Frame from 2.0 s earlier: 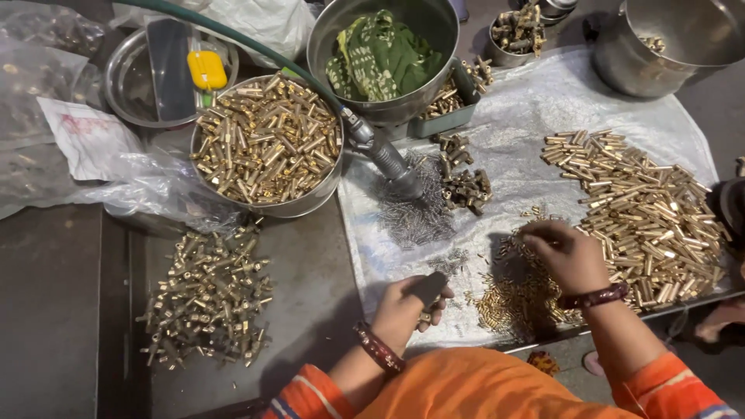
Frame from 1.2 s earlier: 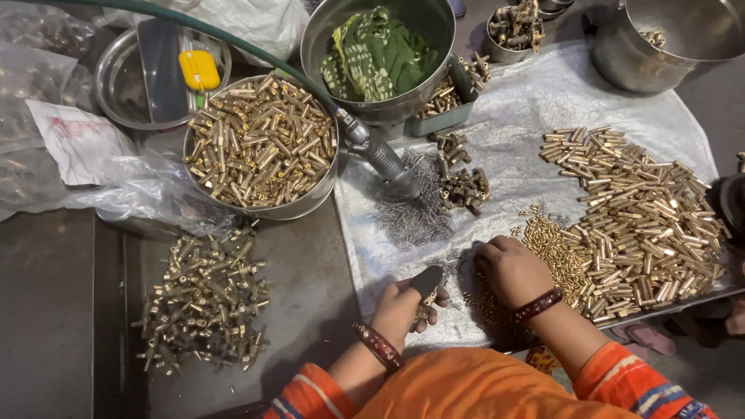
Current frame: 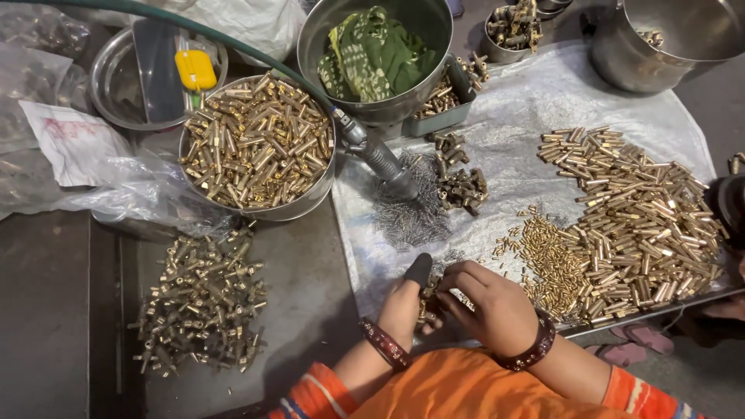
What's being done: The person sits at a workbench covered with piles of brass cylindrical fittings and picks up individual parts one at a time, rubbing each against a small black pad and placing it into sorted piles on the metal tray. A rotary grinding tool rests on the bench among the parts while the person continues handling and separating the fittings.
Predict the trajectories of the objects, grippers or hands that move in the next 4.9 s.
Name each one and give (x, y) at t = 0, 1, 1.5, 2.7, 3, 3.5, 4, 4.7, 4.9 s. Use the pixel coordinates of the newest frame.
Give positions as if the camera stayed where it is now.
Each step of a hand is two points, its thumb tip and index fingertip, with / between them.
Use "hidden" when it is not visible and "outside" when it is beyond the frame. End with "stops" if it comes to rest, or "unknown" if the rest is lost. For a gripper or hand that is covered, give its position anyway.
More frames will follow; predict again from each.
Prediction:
handful of small brass pins: (462, 299) (466, 300) (465, 303) (465, 305) (467, 305) (467, 306) (472, 305) (486, 295) (493, 286)
left hand: (421, 259)/(438, 285) (426, 264)/(443, 284) (430, 274)/(443, 288) (433, 270)/(443, 285) (431, 269)/(442, 285) (434, 276)/(440, 291) (428, 273)/(435, 286) (427, 271)/(441, 287) (429, 257)/(450, 293)
right hand: (442, 298)/(445, 287) (447, 300)/(448, 288) (451, 306)/(448, 293) (448, 308)/(450, 296) (450, 308)/(450, 295) (451, 309)/(453, 298) (451, 307)/(451, 291) (458, 292)/(457, 281) (468, 277)/(469, 268)

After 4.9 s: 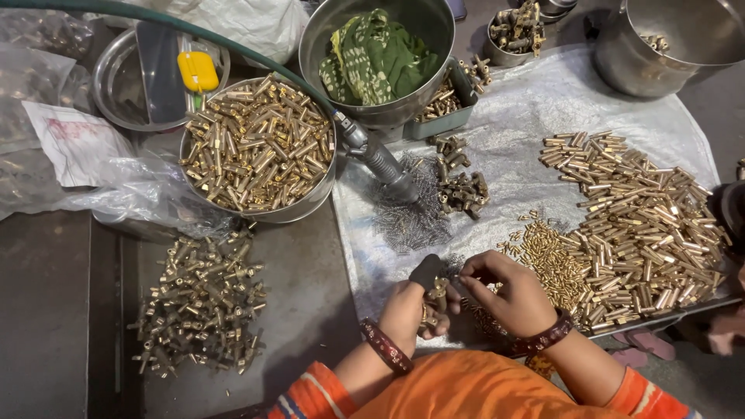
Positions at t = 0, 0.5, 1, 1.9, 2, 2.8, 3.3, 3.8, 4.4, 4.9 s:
handful of brass valve fittings: (434, 303) (436, 309) (437, 309) (444, 314) (444, 316) (443, 324) (439, 285) (444, 295) (443, 303) (448, 298)
handful of small brass pins: (494, 289) (492, 293) (478, 309) hidden hidden hidden hidden hidden hidden hidden
left hand: (429, 258)/(450, 295) (433, 262)/(448, 278) (438, 263)/(448, 286) (443, 276)/(456, 289) (442, 267)/(465, 279) (454, 283)/(465, 305) (445, 295)/(446, 275) (461, 301)/(467, 291) (456, 309)/(464, 301) (458, 310)/(467, 300)
right hand: (468, 279)/(470, 270) (462, 292)/(461, 282) (453, 304)/(457, 290) (467, 301)/(464, 273) (458, 298)/(451, 284) (460, 267)/(453, 255) (476, 240)/(480, 228) (549, 215)/(555, 209) (469, 297)/(459, 281) (581, 206)/(586, 196)

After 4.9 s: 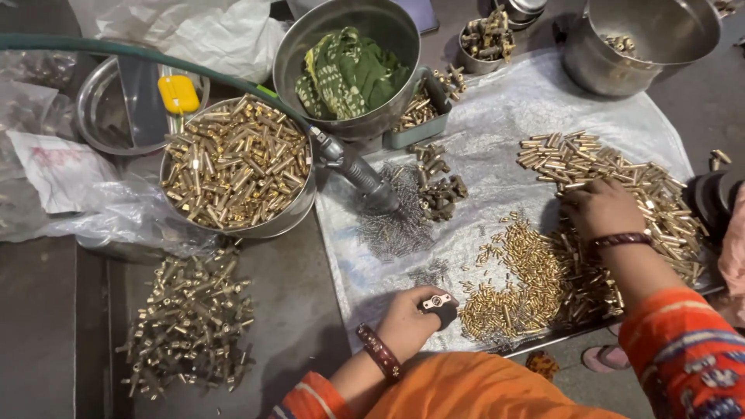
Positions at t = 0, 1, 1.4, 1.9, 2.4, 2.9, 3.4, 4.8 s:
handful of brass valve fittings: (435, 303) (443, 306) (441, 309) (430, 322) (416, 318) (412, 325) (412, 330) (255, 290)
bunch of dark brass valve bodies: (440, 189) (440, 189) (440, 189) (440, 189) (440, 189) (440, 189) (440, 189) (430, 177)
left hand: (446, 314)/(454, 303) (450, 318)/(455, 306) (450, 323)/(458, 310) (438, 302)/(449, 305) (417, 281)/(430, 297) (422, 281)/(429, 301) (416, 295)/(420, 305) (363, 290)/(341, 248)
right hand: (562, 205)/(567, 195) (468, 290)/(459, 283) (464, 286)/(456, 282) (493, 257)/(485, 244) (451, 282)/(450, 272) (436, 309)/(434, 299) (432, 321)/(434, 305) (431, 200)/(430, 171)

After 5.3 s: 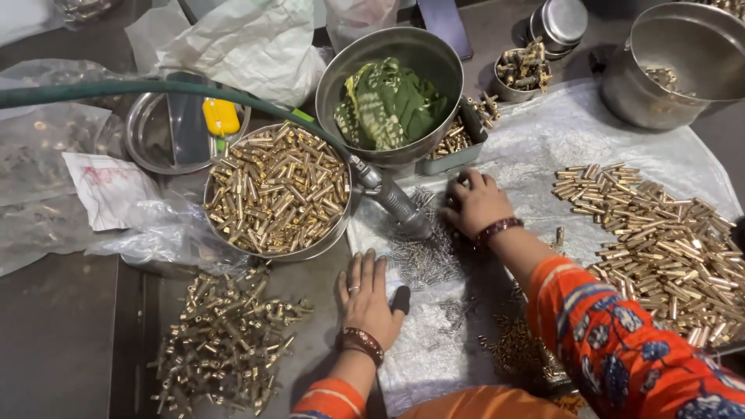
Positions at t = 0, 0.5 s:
bunch of dark brass valve bodies: (463, 198) (518, 249)
left hand: (397, 309)/(380, 255) (397, 289)/(377, 253)
right hand: (442, 213)/(453, 189) (516, 242)/(525, 218)

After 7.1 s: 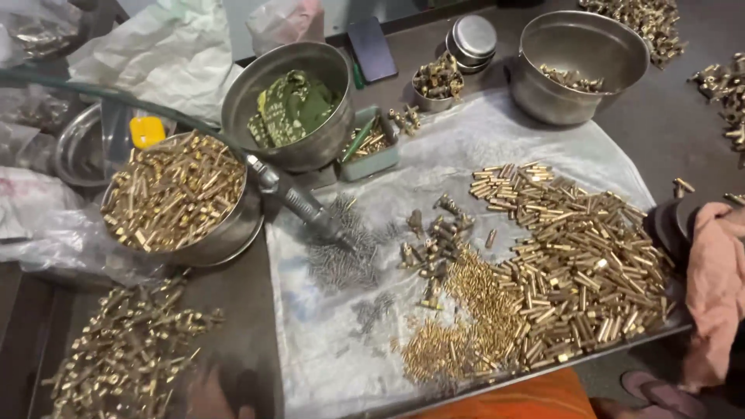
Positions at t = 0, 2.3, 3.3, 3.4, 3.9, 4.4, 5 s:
flanged brass valve body: hidden hidden (418, 256) (416, 257) (407, 283) (436, 302) (442, 313)

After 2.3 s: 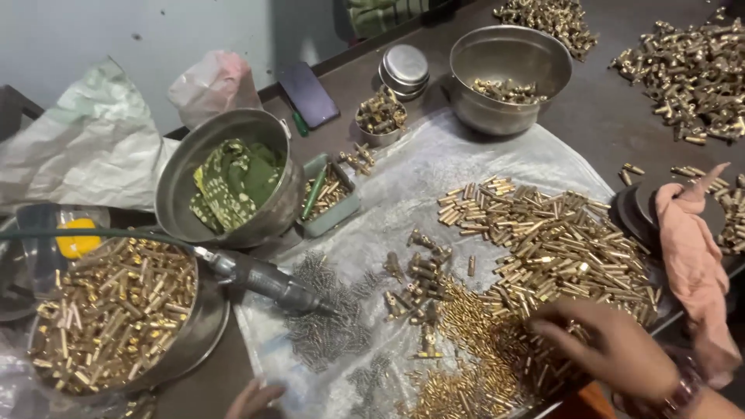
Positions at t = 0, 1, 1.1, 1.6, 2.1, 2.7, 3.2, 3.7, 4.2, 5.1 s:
flanged brass valve body: hidden (385, 302) (384, 303) (380, 338) (415, 349) (423, 365) (443, 341) (442, 344) (451, 357) (413, 352)
right hand: (538, 336)/(531, 317) (451, 280)/(449, 265) (454, 280)/(450, 266) (467, 293)/(459, 285) (442, 330)/(433, 317) (435, 363)/(437, 353) (462, 273)/(452, 257) (463, 322)/(452, 309) (466, 345)/(456, 333) (458, 286)/(456, 278)

